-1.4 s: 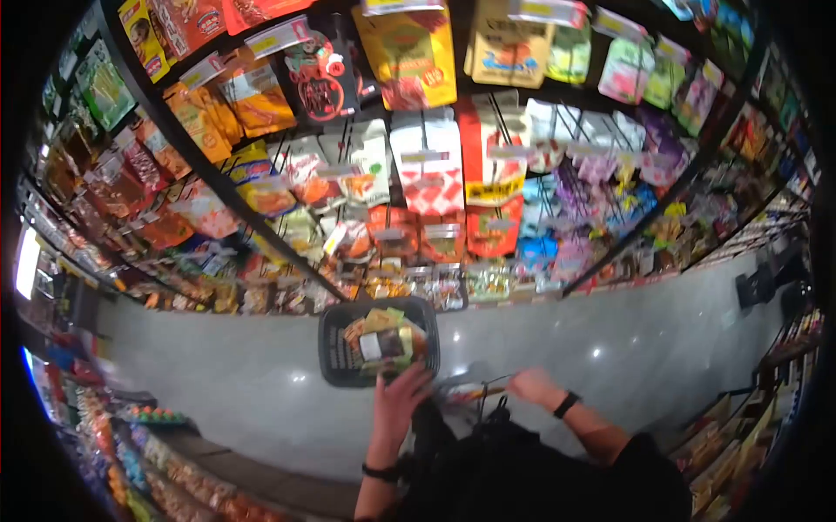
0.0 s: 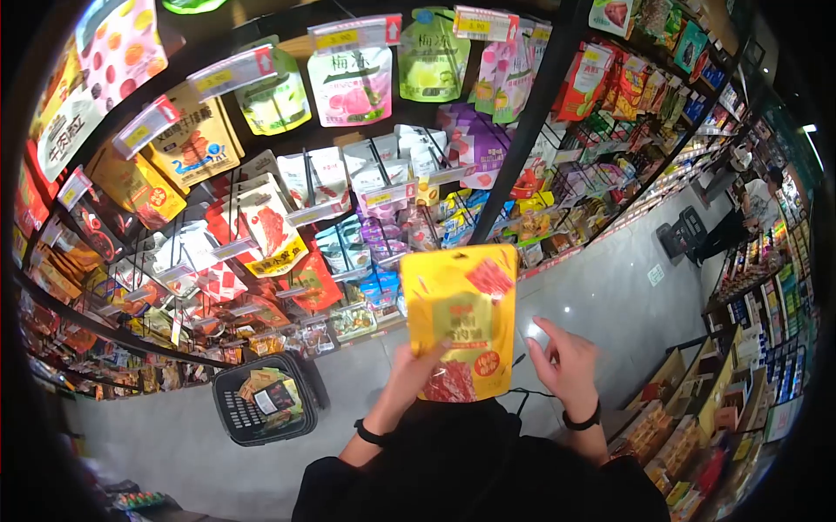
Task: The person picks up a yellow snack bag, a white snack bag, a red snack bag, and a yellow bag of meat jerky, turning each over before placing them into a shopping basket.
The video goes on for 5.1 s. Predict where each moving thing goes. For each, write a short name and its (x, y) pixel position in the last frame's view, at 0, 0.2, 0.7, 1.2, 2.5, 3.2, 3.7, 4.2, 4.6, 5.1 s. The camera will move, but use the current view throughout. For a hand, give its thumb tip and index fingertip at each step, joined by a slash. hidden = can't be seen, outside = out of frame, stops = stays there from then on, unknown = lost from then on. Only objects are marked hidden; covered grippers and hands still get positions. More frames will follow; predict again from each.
yellow bag of meat jerky: (460, 322) (465, 303) (531, 292) (489, 422) (643, 394) (634, 423) (629, 426) (652, 432) (623, 489) outside
left hand: (445, 347)/(445, 347) (452, 321)/(456, 318) (530, 318)/(521, 315) (506, 429)/(470, 419) (636, 420)/(635, 389) (640, 439)/(656, 403) (636, 442)/(646, 408) (642, 465)/(636, 438) outside/(617, 505) outside
right hand: (533, 345)/(539, 327) (534, 331)/(537, 317) (575, 310)/(569, 314) (570, 423)/(562, 414) (647, 452)/(659, 433) (621, 470)/(658, 421) (619, 469)/(655, 434) (651, 478)/(682, 452) outside/(650, 518) outside

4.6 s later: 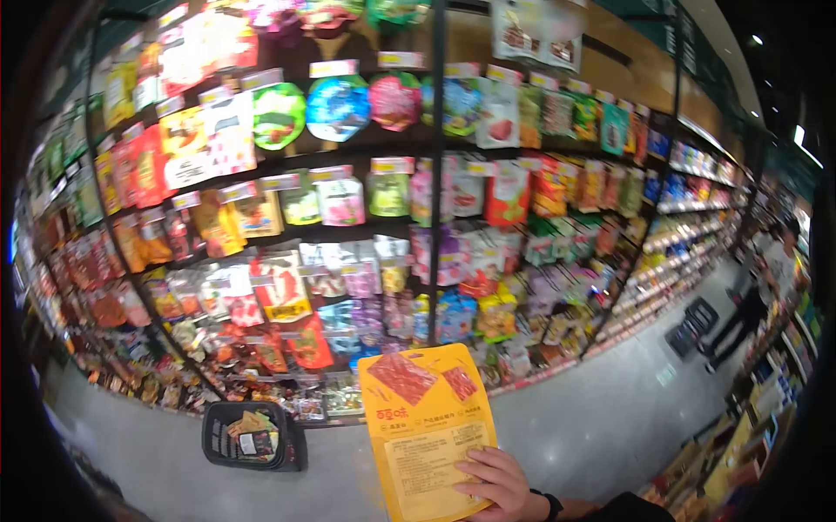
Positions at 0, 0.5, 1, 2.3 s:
yellow bag of meat jerky: (431, 433) (282, 473) (232, 447) (178, 299)
left hand: (457, 520)/(457, 489) outside/(323, 508) (275, 500)/(239, 476) (161, 353)/(170, 353)
right hand: (464, 506)/(465, 485) outside/(300, 512) (269, 486)/(264, 478) (184, 327)/(187, 328)

